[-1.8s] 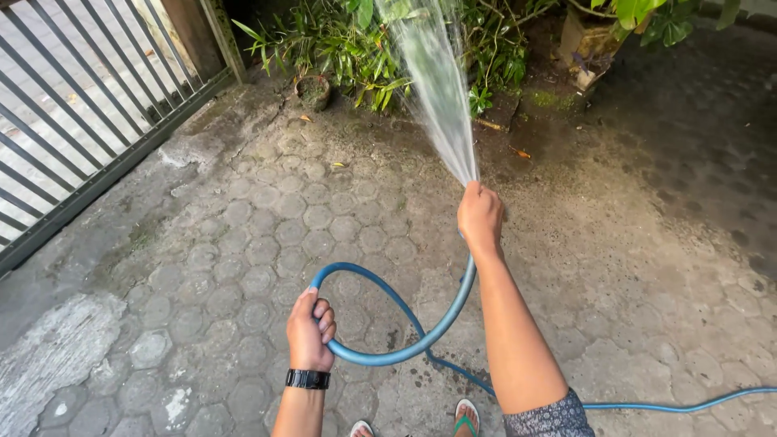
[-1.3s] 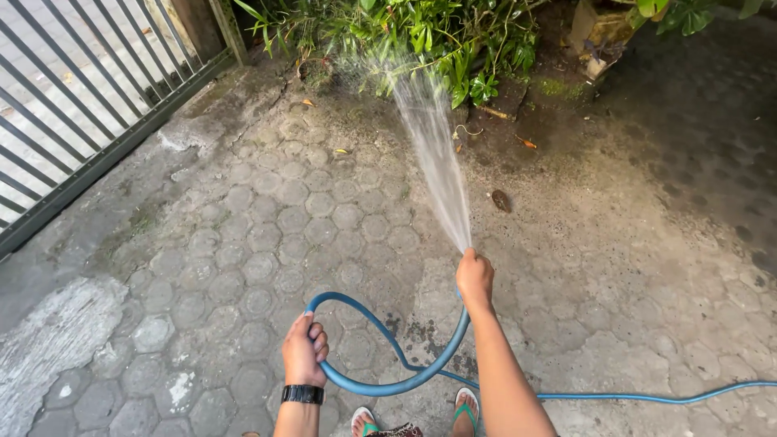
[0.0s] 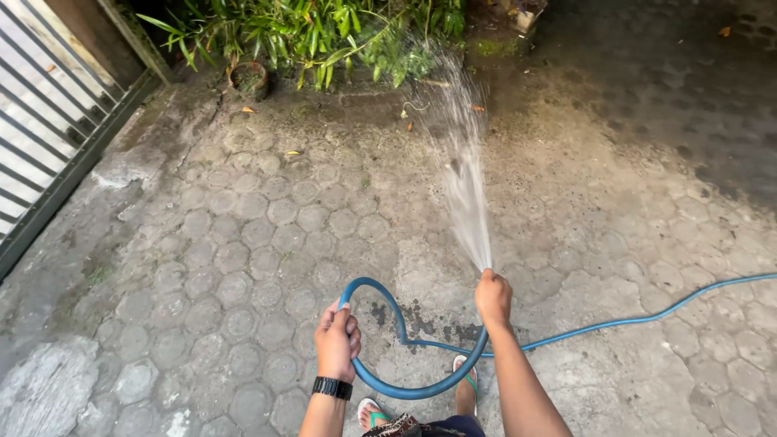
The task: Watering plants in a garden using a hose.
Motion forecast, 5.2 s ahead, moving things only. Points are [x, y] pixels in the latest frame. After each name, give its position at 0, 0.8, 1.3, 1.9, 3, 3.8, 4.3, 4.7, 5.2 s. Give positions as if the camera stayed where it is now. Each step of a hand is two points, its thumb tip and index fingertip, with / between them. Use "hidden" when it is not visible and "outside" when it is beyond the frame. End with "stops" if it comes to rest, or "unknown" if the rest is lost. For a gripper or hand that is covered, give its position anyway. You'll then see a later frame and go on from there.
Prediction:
blue garden hose: [413, 393] [376, 394] [384, 392] [383, 389] [380, 379] [391, 390] [378, 382] [377, 374] [374, 374]
left hand: [344, 306]/[346, 302] [301, 323]/[304, 317] [301, 323]/[306, 319] [304, 320]/[308, 317] [308, 317]/[312, 313] [317, 308]/[321, 302] [328, 281]/[332, 274] [334, 274]/[337, 268] [335, 268]/[340, 263]
right hand: [491, 268]/[484, 280] [430, 243]/[427, 253] [433, 241]/[431, 256] [427, 243]/[426, 257] [423, 224]/[425, 240] [451, 263]/[453, 280] [454, 274]/[446, 290] [453, 277]/[450, 293] [453, 284]/[452, 297]

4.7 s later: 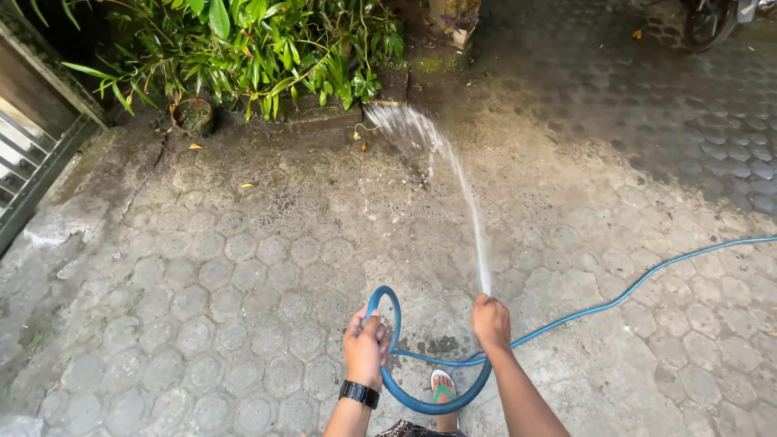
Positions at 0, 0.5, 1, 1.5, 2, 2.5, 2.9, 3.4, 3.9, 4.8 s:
blue garden hose: [433, 409] [431, 410] [421, 400] [420, 394] [426, 391] [423, 384] [419, 379] [420, 376] [427, 420] outside
left hand: [375, 313]/[375, 306] [375, 306]/[377, 299] [368, 308]/[371, 302] [370, 303]/[372, 295] [377, 300]/[379, 294] [381, 295]/[383, 290] [379, 290]/[381, 286] [379, 288]/[381, 282] [344, 324]/[345, 320] [362, 382]/[362, 376]
right hand: [482, 294]/[480, 310] [484, 301]/[483, 313] [494, 292]/[489, 301] [503, 279]/[494, 288] [504, 276]/[495, 285] [505, 275]/[495, 286] [506, 268]/[496, 278] [505, 264]/[496, 276] [469, 312]/[465, 325] outside

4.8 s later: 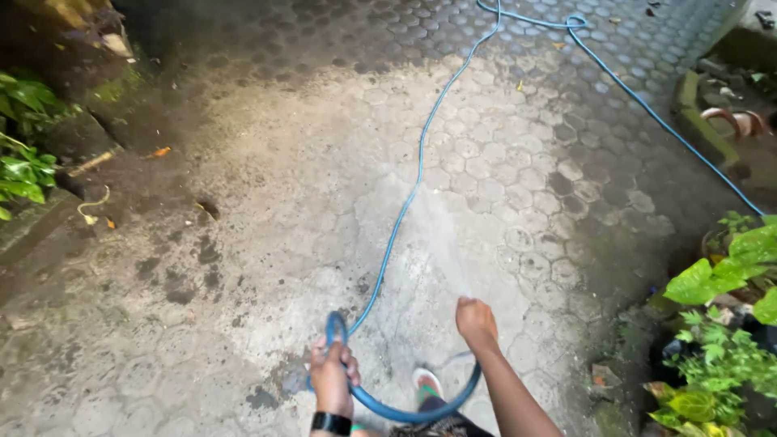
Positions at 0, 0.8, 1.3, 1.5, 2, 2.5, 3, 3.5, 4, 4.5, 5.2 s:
blue garden hose: [415, 416] [515, 352] [511, 301] [510, 288] [492, 221] [494, 168] [505, 178] [563, 179] [584, 185] [584, 188] [569, 170]
left hand: [336, 345]/[332, 342] [423, 291]/[415, 292] [425, 250]/[419, 253] [419, 238]/[417, 242] [409, 181]/[404, 188] [426, 147]/[416, 157] [442, 147]/[434, 155] [505, 131]/[493, 136] [526, 124]/[515, 127] [530, 117]/[519, 120] [521, 96]/[510, 100]
right hand: [460, 301]/[463, 314] [513, 238]/[511, 250] [495, 206]/[496, 216] [487, 193]/[490, 205] [461, 154]/[464, 165] [480, 112]/[484, 127] [487, 111]/[490, 126] [569, 112]/[570, 127] [590, 129]/[592, 145] [599, 138]/[601, 154] [610, 129]/[608, 147]

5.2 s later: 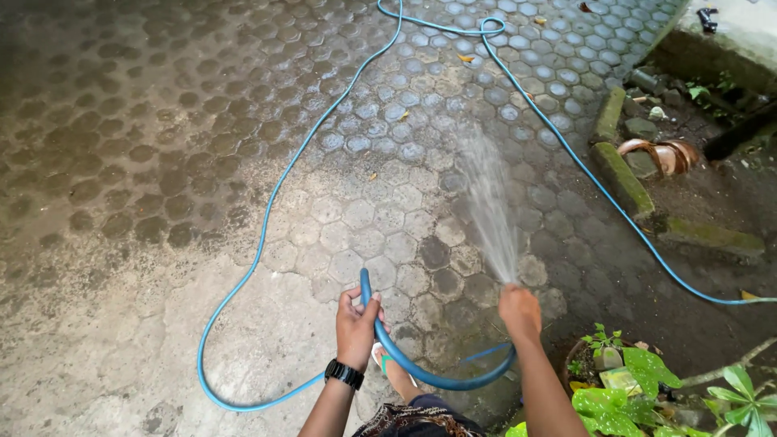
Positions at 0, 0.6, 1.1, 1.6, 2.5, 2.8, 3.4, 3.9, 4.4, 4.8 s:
blue garden hose: [455, 384] [449, 385] [466, 372] [479, 400] [492, 417] [498, 424] [497, 408] [424, 395] [377, 409] [332, 404]
left hand: [377, 298]/[367, 292] [376, 299]/[367, 293] [373, 318]/[361, 315] [380, 349]/[371, 347] [409, 353]/[397, 347] [426, 347]/[415, 339] [418, 330]/[407, 324] [312, 367]/[307, 365] outside outside
right hand: [514, 284]/[514, 299] [499, 285]/[501, 301] [491, 260]/[493, 276] [453, 292]/[460, 301] [509, 311]/[513, 323] [528, 323]/[529, 337] [511, 304]/[515, 316] [400, 290]/[407, 297] [311, 322]/[322, 322] [273, 320]/[288, 320]

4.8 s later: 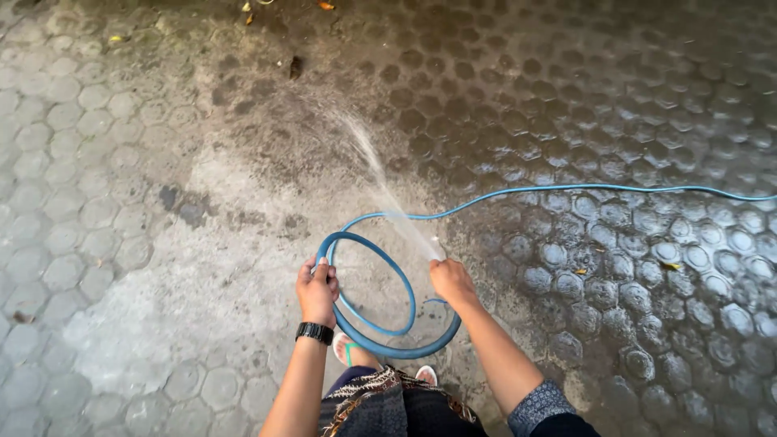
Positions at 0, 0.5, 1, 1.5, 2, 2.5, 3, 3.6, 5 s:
blue garden hose: [401, 353] [362, 298] [396, 249] [477, 226] [553, 235] [593, 219] [605, 208] [563, 226] [503, 204]
left hand: [325, 260]/[324, 256] [343, 207]/[342, 206] [379, 158]/[377, 152] [449, 155]/[444, 152] [506, 144]/[495, 141] [528, 149]/[515, 144] [545, 151]/[530, 147] [504, 160]/[490, 156] [460, 105]/[452, 103]
right hand: [439, 259]/[443, 272] [456, 247]/[455, 260] [481, 193]/[478, 209] [549, 140]/[541, 155] [567, 141]/[559, 154] [590, 116]/[581, 131] [608, 87]/[603, 94] [584, 96]/[571, 115] [560, 129]/[545, 148]

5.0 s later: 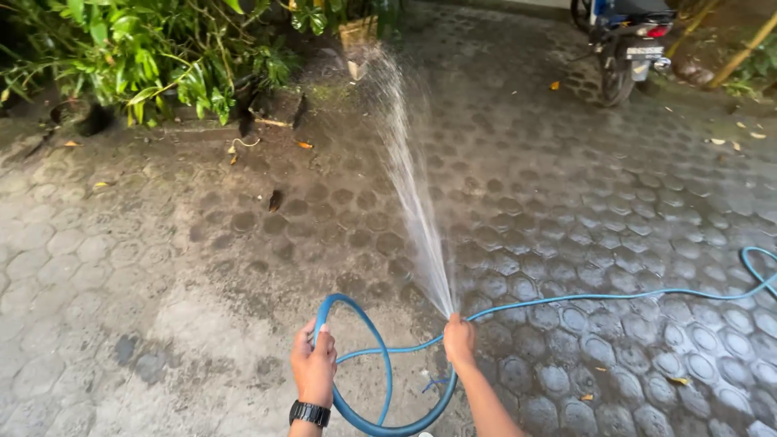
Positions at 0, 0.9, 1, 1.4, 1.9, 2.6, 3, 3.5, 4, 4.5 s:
blue garden hose: [391, 431] [366, 289] [367, 289] [401, 356] [436, 381] [398, 398] [290, 436] [276, 433] [285, 427] outside
left hand: [325, 328]/[322, 319] [320, 263]/[320, 259] [326, 261]/[325, 256] [443, 247]/[447, 241] [522, 330]/[528, 324] [520, 378]/[529, 380] outside outside [416, 425]/[404, 420] outside
right hand: [456, 313]/[446, 331] [421, 304]/[421, 316] [419, 315]/[420, 322] [476, 372]/[462, 376] outside outside outside outside outside outside

